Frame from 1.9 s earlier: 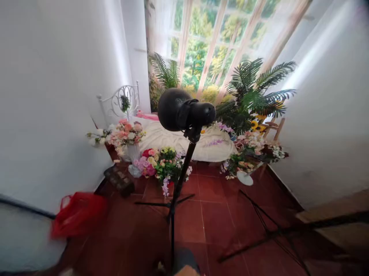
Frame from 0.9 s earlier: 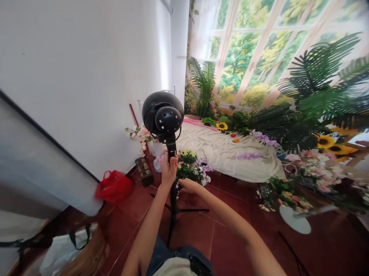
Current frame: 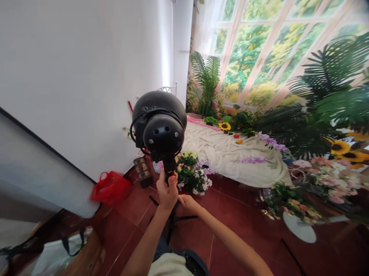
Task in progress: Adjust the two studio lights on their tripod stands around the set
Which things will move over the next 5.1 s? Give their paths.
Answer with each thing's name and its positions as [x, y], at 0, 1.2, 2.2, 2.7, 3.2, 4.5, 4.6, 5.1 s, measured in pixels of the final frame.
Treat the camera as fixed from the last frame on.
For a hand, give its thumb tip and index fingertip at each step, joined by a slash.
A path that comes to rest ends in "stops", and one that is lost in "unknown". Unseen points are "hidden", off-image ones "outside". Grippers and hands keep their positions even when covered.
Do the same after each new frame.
round black studio lamp on stand: [160, 129] [160, 129] [162, 126] [155, 134] [157, 131] [165, 172] [164, 173] [164, 177]
left hand: [171, 175]/[174, 176] [169, 175]/[174, 176] [170, 175]/[174, 176] [158, 182]/[168, 183] [159, 181]/[167, 182] [164, 205]/[166, 199] [165, 206]/[166, 200] [166, 208]/[167, 202]
right hand: [177, 200]/[176, 204] [176, 207]/[177, 208] unknown

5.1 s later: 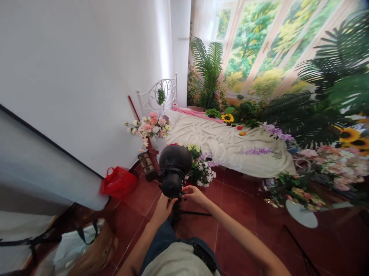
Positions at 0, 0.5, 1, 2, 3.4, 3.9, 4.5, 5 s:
round black studio lamp on stand: [174, 169] [173, 168] [170, 162] [165, 102] [169, 81] stops
left hand: [176, 199]/[176, 193] [177, 198]/[177, 198] [178, 195]/[176, 195] [170, 163]/[177, 156] [174, 166]/[182, 147] [172, 171]/[179, 146] [172, 166]/[181, 148] [171, 163]/[180, 146]
right hand: [182, 198]/[182, 191] [184, 203]/[183, 196] [184, 199]/[183, 197] [184, 199]/[183, 196] [184, 198]/[185, 197] [186, 201]/[187, 205] [187, 206]/[184, 200] [184, 199]/[188, 205]

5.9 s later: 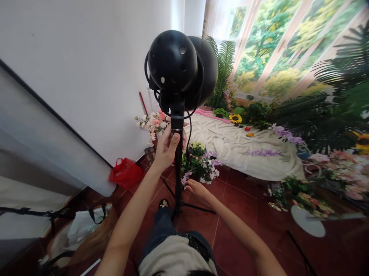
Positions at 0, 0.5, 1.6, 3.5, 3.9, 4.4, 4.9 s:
right hand: [185, 187]/[185, 188] [183, 180]/[186, 188] [184, 181]/[188, 192] outside unknown

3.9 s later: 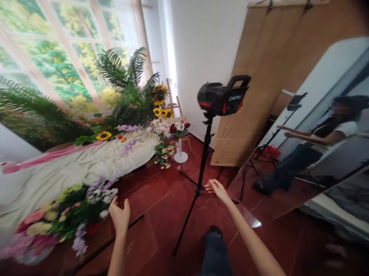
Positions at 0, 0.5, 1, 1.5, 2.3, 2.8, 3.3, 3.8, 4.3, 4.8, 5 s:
black and red ZHEYU light on stand: [223, 97] [217, 102] [211, 107] [205, 103] [203, 54] [218, 31] [215, 28] [222, 41] [223, 44] [226, 43] [219, 42]

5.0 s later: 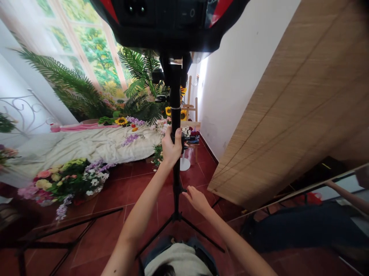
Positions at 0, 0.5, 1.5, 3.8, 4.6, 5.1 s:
black and red ZHEYU light on stand: [168, 23] [165, 24] [164, 30] hidden hidden hidden
left hand: [179, 130]/[180, 133] [180, 129]/[179, 134] [179, 129]/[179, 135] outside outside outside
right hand: [184, 193]/[187, 195] [186, 184]/[185, 196] [182, 192]/[187, 194] outside outside outside

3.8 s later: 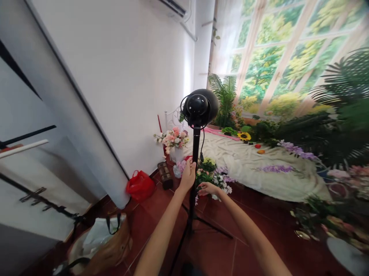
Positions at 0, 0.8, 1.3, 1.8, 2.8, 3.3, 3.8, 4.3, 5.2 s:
round black studio lamp on stand: [199, 109] [202, 112] [197, 110] [193, 110] [195, 106] [195, 101] [195, 104] [193, 124] [188, 161]
left hand: [195, 163]/[196, 159] [195, 160]/[195, 162] [194, 160]/[194, 162] [190, 161]/[191, 163] [190, 159]/[191, 162] [190, 157]/[191, 160] [190, 159]/[191, 162] [190, 170]/[190, 171] [190, 185]/[190, 182]
right hand: [198, 192]/[198, 188] [198, 189]/[197, 186] [197, 182]/[199, 188] [194, 191]/[196, 190] [194, 192]/[195, 188] [193, 187]/[194, 187] stops

